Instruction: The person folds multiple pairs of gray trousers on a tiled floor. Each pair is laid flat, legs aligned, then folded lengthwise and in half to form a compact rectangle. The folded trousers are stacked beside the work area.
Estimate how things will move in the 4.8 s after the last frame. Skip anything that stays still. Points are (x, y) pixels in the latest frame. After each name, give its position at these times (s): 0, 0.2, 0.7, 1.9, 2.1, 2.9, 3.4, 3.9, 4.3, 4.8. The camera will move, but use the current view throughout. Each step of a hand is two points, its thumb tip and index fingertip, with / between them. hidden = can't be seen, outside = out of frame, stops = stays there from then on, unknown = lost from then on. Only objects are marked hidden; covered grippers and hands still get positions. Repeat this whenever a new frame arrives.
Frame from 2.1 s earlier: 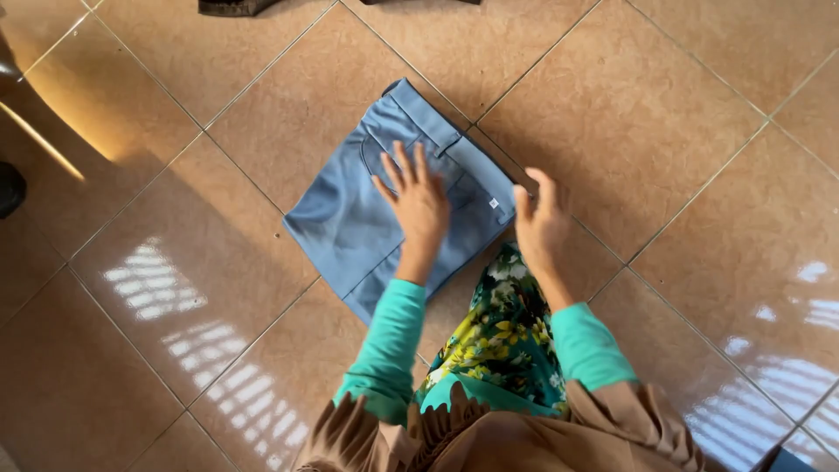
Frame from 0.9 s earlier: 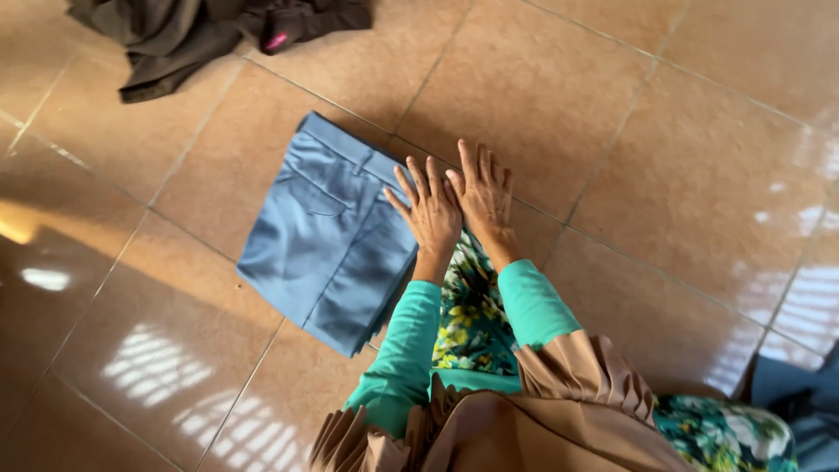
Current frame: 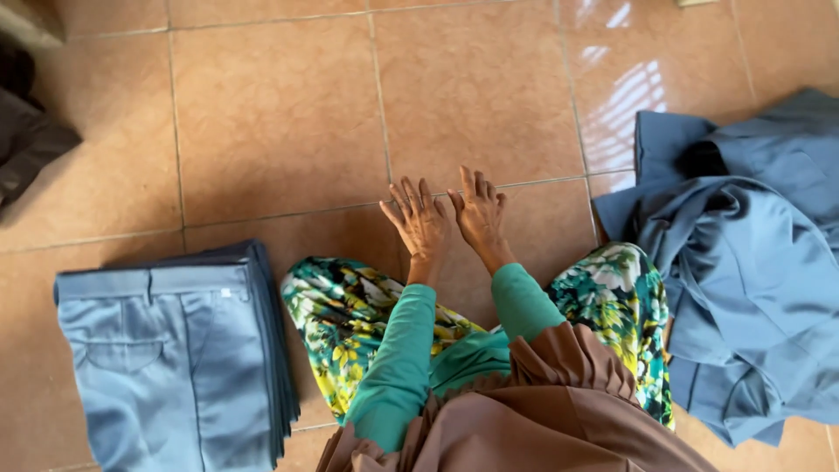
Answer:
blue-gray trousers: (750, 269) (750, 269) (750, 269) (771, 228) (781, 222) (667, 194) (680, 185) (672, 191) (628, 195) (569, 192)
left hand: (439, 203)/(421, 182) (479, 188)/(466, 164) (725, 303)/(740, 283) (650, 122)/(630, 119) (659, 178)/(619, 183) (480, 184)/(478, 180) (538, 180)/(515, 176) (525, 118)/(505, 124) (484, 156)/(464, 156) (395, 181)/(383, 179)
right hand: (447, 191)/(463, 165) (501, 180)/(522, 156) (725, 305)/(751, 305) outside outside (560, 221)/(564, 174) (603, 132)/(604, 137) (608, 104)/(617, 89) (487, 198)/(485, 170) (426, 213)/(435, 174)

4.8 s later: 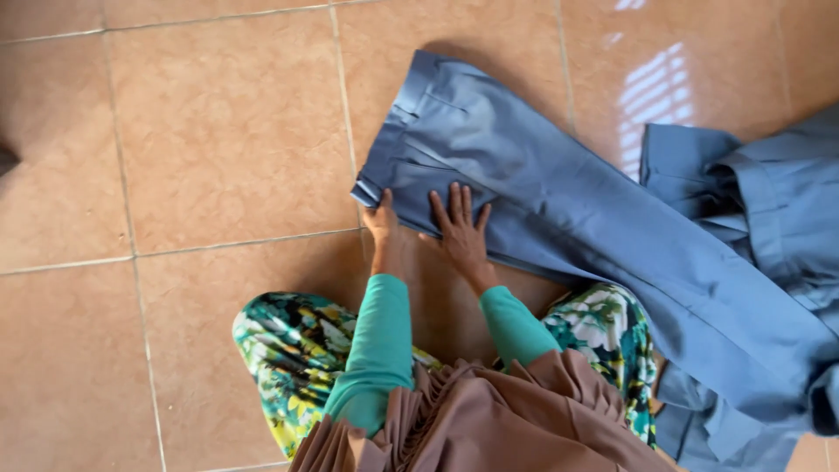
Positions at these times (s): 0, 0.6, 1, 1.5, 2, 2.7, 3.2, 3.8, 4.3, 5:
blue-gray trousers: (583, 216) (452, 211) (448, 213) (365, 200) (319, 204) (330, 206) (331, 211) (333, 209) (331, 216) (331, 216)
left hand: (388, 189)/(376, 187) (218, 236)/(204, 252) (352, 212)/(369, 231) (205, 235)/(227, 222) (316, 244)/(287, 272) (367, 248)/(367, 238) (362, 265)/(367, 260) (365, 271)/(371, 266) (415, 239)/(417, 230) (342, 165)/(324, 139)
right hand: (418, 236)/(431, 193) (357, 266)/(332, 240) (397, 255)/(385, 229) (428, 266)/(407, 230) (408, 272)/(403, 234) (525, 160)/(538, 167) (530, 228)/(541, 225) (520, 229)/(543, 226) (499, 203)/(512, 185) (530, 182)/(549, 161)

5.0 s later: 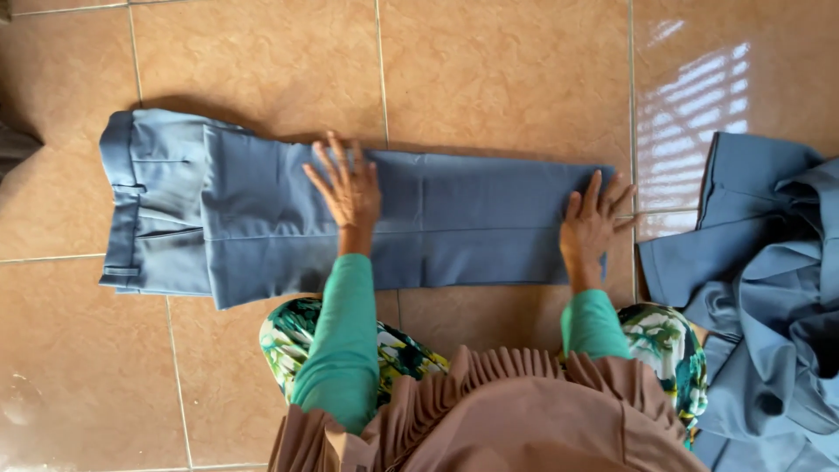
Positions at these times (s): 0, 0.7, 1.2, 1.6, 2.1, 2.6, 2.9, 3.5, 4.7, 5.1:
blue-gray trousers: (361, 216) (361, 216) (356, 222) (358, 210) (363, 212) (368, 210) (367, 208) (399, 221) (406, 211) (411, 219)
left hand: (373, 164)/(357, 137) (487, 215)/(478, 185) (454, 239)/(451, 219) (461, 271)/(459, 264) (463, 272)/(458, 268) (474, 225)/(469, 196) (468, 214)/(453, 186) (483, 223)/(469, 201) (441, 213)/(423, 198) (434, 230)/(422, 185)
right hand: (576, 193)/(600, 172) (527, 207)/(553, 182) (617, 229)/(634, 215) (604, 256)/(621, 242) (610, 264)/(625, 243) (545, 211)/(553, 185) (598, 215)/(637, 193) (663, 227)/(669, 209) (505, 229)/(506, 212) (564, 229)/(570, 212)

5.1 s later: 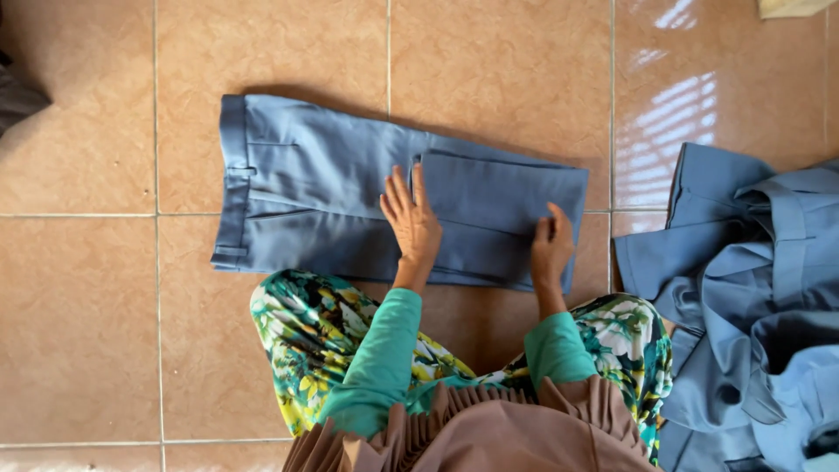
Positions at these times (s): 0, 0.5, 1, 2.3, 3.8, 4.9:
blue-gray trousers: (400, 199) (400, 199) (400, 199) (476, 207) (466, 199) (466, 199)
left hand: (423, 213)/(415, 166) (440, 184)/(433, 156) (452, 221)/(448, 195) (495, 246)/(477, 222) (462, 229)/(462, 198) (456, 172)/(444, 140)
right hand: (545, 218)/(552, 202) (561, 187)/(581, 164) (553, 226)/(575, 204) (640, 248)/(644, 214) (461, 214)/(465, 192) (516, 159)/(540, 135)

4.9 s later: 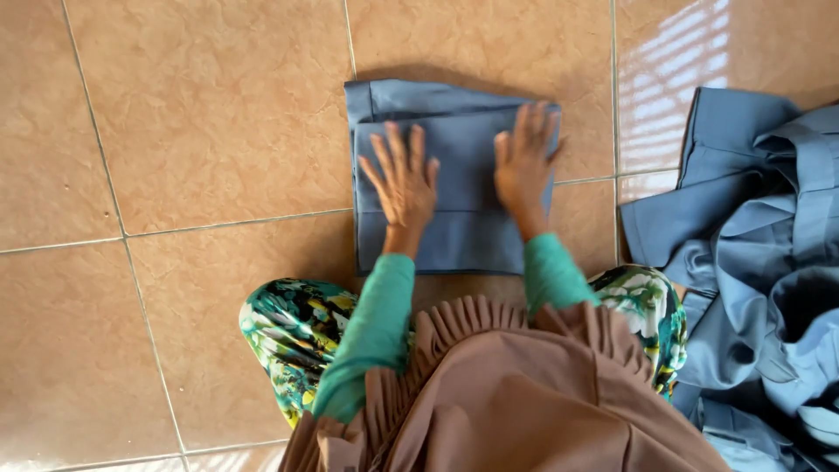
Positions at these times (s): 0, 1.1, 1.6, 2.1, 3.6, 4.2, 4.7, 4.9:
blue-gray trousers: (454, 177) (450, 186) (383, 246) (448, 157) (456, 183) stops
left hand: (436, 158)/(419, 126) (397, 235)/(364, 227) (366, 288)/(317, 276) (468, 246)/(462, 255) (391, 188)/(353, 169) (431, 142)/(416, 109) (415, 108)/(398, 74) (448, 154)/(435, 121)
right hand: (501, 135)/(526, 106) (470, 302)/(485, 240) (468, 307)/(471, 305) (492, 238)/(500, 218) (516, 195)/(547, 167) (492, 148)/(512, 116) (473, 110)/(481, 77) (467, 145)/(474, 113)

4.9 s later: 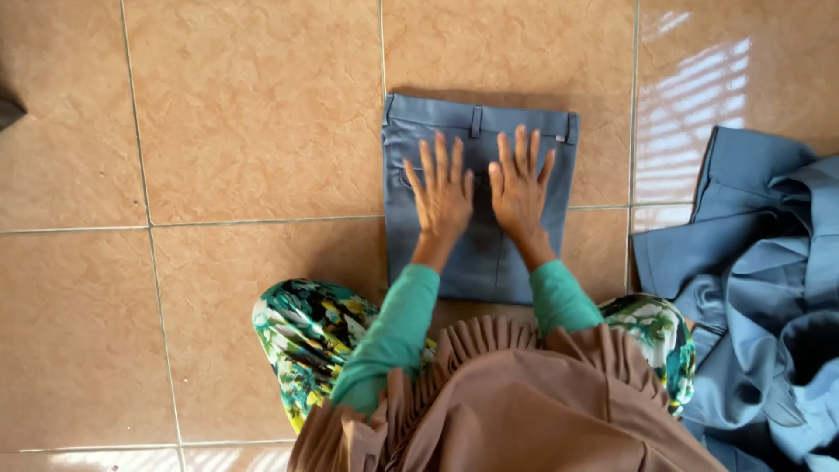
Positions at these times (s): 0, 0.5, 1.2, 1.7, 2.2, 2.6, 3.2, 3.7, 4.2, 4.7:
blue-gray trousers: (478, 199) (478, 199) (486, 189) (485, 196) (451, 196) (281, 206) (180, 303) (166, 323) stops
left hand: (471, 171)/(461, 138) (481, 236)/(474, 206) (420, 207)/(382, 200) (428, 208)/(410, 212) (394, 187)/(371, 187) (203, 208)/(187, 207) (129, 336)/(122, 341) (129, 340)/(65, 336) (209, 285)/(183, 287) (242, 230)/(210, 224)
right hand: (491, 164)/(500, 134) (487, 231)/(503, 203) (547, 206)/(580, 183) (533, 203)/(552, 197) (490, 200)/(518, 180) (314, 184)/(338, 164) (238, 310)/(265, 286) (233, 297)/(250, 253) (208, 287)/(198, 248) (265, 226)/(267, 185)

